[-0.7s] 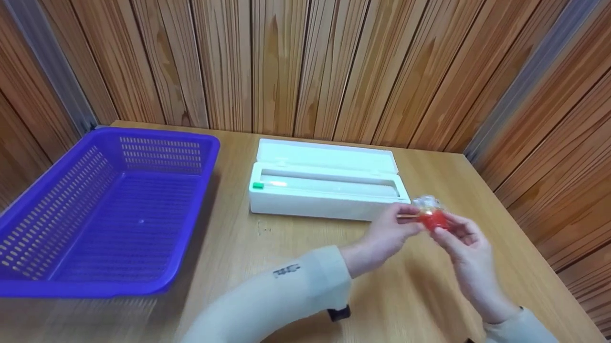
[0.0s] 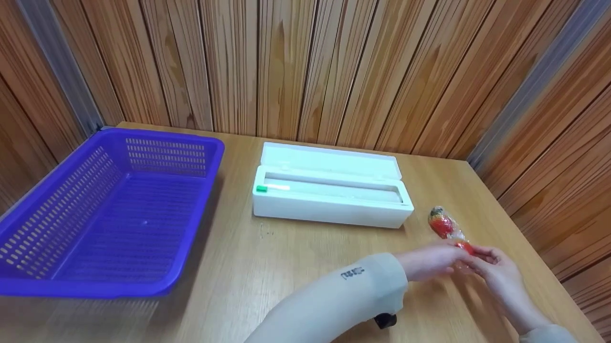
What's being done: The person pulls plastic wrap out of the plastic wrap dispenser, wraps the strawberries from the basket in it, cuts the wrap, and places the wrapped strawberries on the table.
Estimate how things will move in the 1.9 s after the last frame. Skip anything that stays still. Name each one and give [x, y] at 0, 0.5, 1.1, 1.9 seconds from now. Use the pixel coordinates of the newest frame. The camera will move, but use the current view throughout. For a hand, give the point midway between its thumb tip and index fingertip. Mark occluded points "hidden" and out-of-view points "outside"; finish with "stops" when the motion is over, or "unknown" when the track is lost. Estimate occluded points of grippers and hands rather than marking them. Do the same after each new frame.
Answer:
left hand: [480, 255] [482, 261] [482, 269] [478, 267]

